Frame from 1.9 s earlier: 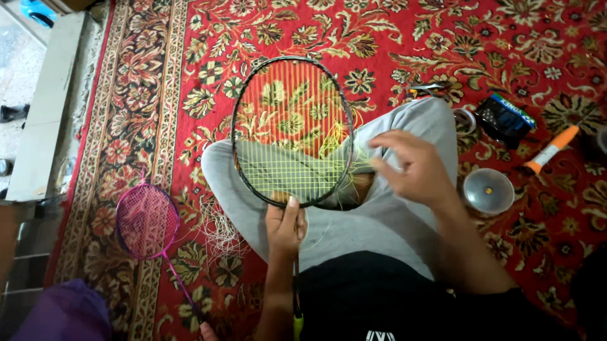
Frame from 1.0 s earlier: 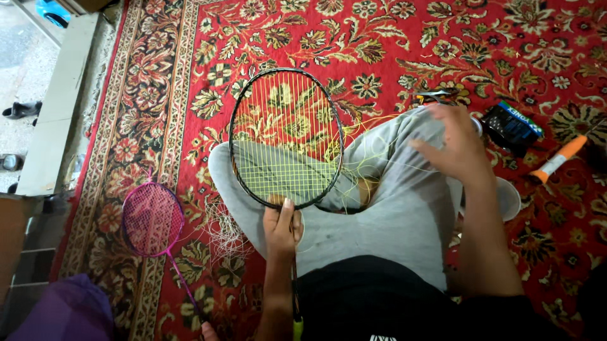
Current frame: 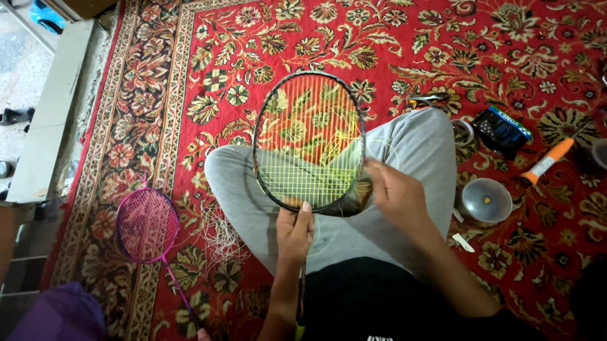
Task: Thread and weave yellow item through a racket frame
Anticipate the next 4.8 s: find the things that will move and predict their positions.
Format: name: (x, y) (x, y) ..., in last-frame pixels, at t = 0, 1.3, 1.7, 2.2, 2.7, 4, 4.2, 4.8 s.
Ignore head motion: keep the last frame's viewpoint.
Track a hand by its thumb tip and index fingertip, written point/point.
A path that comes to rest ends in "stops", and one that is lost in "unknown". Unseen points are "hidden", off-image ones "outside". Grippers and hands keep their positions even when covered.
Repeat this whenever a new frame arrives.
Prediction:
black badminton racket: (309, 142) (322, 154) (326, 153) (327, 152) (323, 154) (316, 156) stops
yellow racket string: (341, 161) (353, 167) (355, 167) (352, 166) (350, 168) (349, 175) stops
left hand: (304, 207)/(308, 213) (323, 218)/(318, 208) (318, 209)/(314, 207) (312, 207)/(312, 230) (285, 191)/(273, 176) (271, 195)/(261, 181) stops
right hand: (368, 172)/(364, 166) (373, 173)/(400, 180) (376, 170)/(400, 176) (375, 171)/(400, 178) (376, 179)/(402, 179) (376, 190)/(387, 158) (376, 191)/(387, 163) (370, 196)/(380, 166)

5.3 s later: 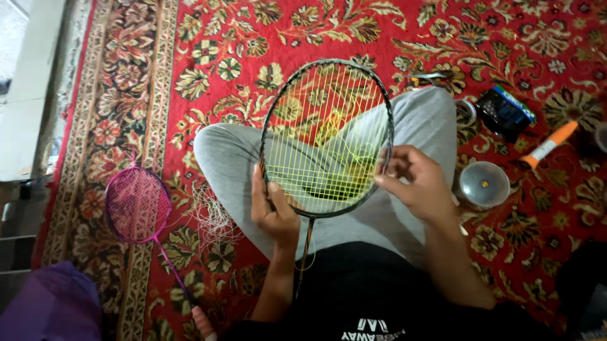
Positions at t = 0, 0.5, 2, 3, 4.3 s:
black badminton racket: (326, 139) (319, 137) (335, 151) (337, 158) (344, 157)
left hand: (272, 186)/(257, 170) (267, 186)/(251, 172) (321, 189)/(271, 160) (332, 194)/(281, 167) (336, 186)/(290, 158)
right hand: (374, 180)/(383, 153) (370, 177)/(373, 156) (372, 146)/(379, 107) (361, 121)/(357, 86) (347, 111)/(338, 91)

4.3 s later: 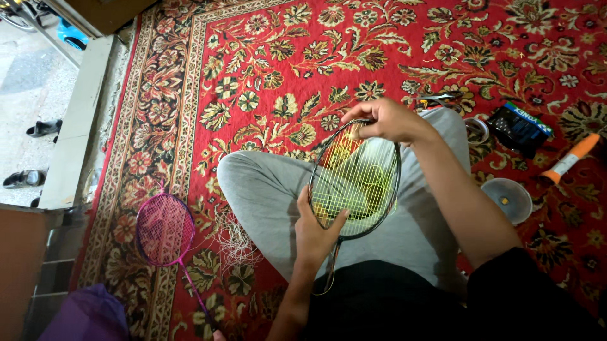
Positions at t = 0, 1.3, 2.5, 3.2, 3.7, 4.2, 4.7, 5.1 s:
black badminton racket: (355, 180) (363, 190) (367, 169) (370, 169) (373, 172) (376, 171) stops
yellow racket string: (362, 182) (357, 177) (335, 191) (335, 191) (340, 190) (334, 194) stops
left hand: (349, 208)/(304, 182) (331, 149)/(335, 149) (326, 202)/(321, 186) (327, 201)/(330, 186) (321, 197)/(322, 182) (327, 202)/(325, 186) stops
right hand: (355, 137)/(346, 120) (337, 153)/(331, 141) (339, 190)/(342, 193) (333, 187)/(328, 181) (350, 206)/(349, 212) (334, 186)/(350, 178) (332, 188)/(349, 178) (338, 191)/(342, 176)

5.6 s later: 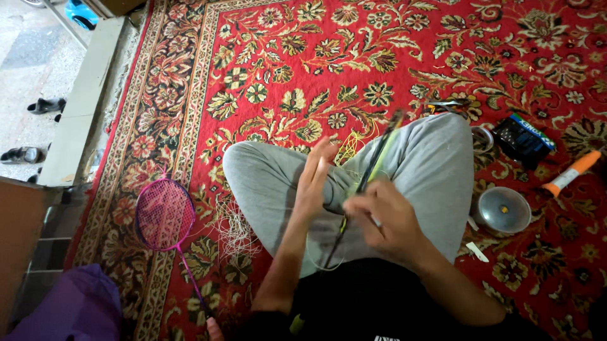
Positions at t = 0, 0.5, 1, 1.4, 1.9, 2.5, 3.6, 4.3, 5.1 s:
black badminton racket: (374, 169) (313, 155) (327, 158) (329, 159) (341, 162) (346, 164) (361, 181) (366, 189) (369, 195)
left hand: (326, 162)/(328, 142) (264, 138)/(272, 148) (275, 137)/(287, 152) (277, 137)/(287, 152) (289, 141)/(299, 146) (295, 147)/(299, 140) (319, 163)/(320, 151) (322, 171)/(323, 159) (327, 176)/(328, 162)
right hand: (347, 209)/(343, 202) (452, 172)/(462, 160) (380, 192)/(378, 192) (380, 194)/(381, 190) (384, 196)/(383, 181) (382, 197)/(379, 176) (393, 164)/(401, 121) (389, 157)/(386, 122) (379, 150)/(372, 125)

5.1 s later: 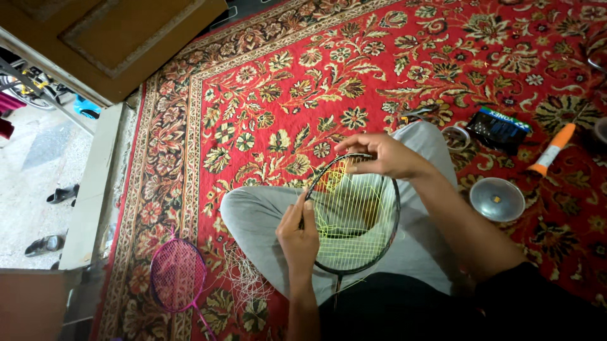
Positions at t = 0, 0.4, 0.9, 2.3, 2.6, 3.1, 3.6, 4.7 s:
black badminton racket: (351, 214) (347, 214) (349, 214) (358, 213) (357, 209) (376, 208) (370, 207) (365, 204)
yellow racket string: (337, 201) (332, 201) (327, 205) (319, 222) (322, 228) (323, 215) (334, 218) (326, 219)
left hand: (309, 205)/(307, 193) (309, 205)/(307, 192) (313, 206)/(309, 193) (330, 239)/(319, 222) (330, 237)/(315, 224) (342, 228)/(312, 207) (337, 225)/(325, 209) (329, 226)/(330, 211)
right hand: (350, 172)/(339, 151) (338, 171)/(327, 152) (329, 179)/(318, 166) (333, 217)/(326, 219) (330, 234)/(326, 234) (328, 212)/(324, 215) (353, 207)/(345, 203) (333, 219)/(345, 205)

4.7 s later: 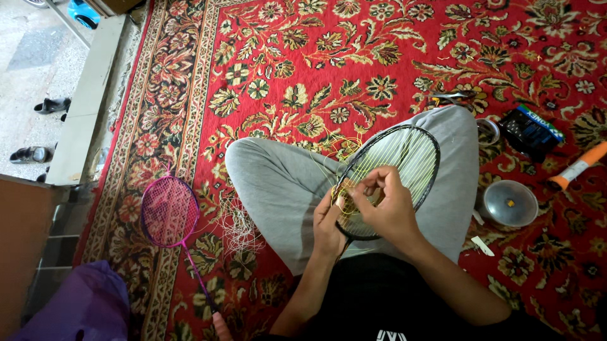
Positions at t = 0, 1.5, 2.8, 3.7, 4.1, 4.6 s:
black badminton racket: (387, 182) (387, 181) (321, 160) (313, 157) (316, 158) (307, 152)
left hand: (343, 197)/(347, 182) (341, 200)/(343, 183) (271, 137)/(282, 148) (260, 137)/(269, 149) (270, 148)/(273, 146) (300, 188)/(294, 175)
right hand: (352, 191)/(369, 180) (354, 190)/(370, 181) (432, 165)/(429, 169) (386, 178)/(392, 145) (372, 178)/(369, 183) (418, 147)/(411, 153)

